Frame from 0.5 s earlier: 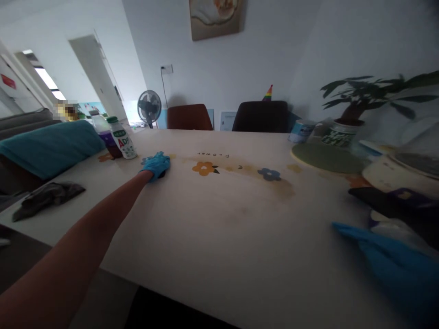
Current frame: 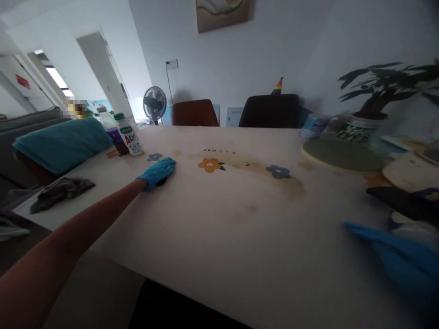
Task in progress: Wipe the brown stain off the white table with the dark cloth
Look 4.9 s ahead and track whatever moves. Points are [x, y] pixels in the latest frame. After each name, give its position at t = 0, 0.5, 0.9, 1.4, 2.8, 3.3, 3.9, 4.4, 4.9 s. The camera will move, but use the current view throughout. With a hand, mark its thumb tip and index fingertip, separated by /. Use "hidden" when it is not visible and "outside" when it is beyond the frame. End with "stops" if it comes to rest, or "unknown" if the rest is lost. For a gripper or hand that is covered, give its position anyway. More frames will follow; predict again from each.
small black cloth: [162, 181] [244, 190] [271, 201] [239, 197] [294, 187] [218, 175] [201, 169] [255, 184] [259, 186]
left hand: [171, 165]/[175, 165] [248, 195]/[245, 197] [274, 195]/[268, 196] [230, 172]/[234, 164] [187, 167]/[192, 163] [187, 169]/[193, 163] [186, 171]/[191, 163] [180, 161]/[182, 154] [184, 162]/[187, 155]

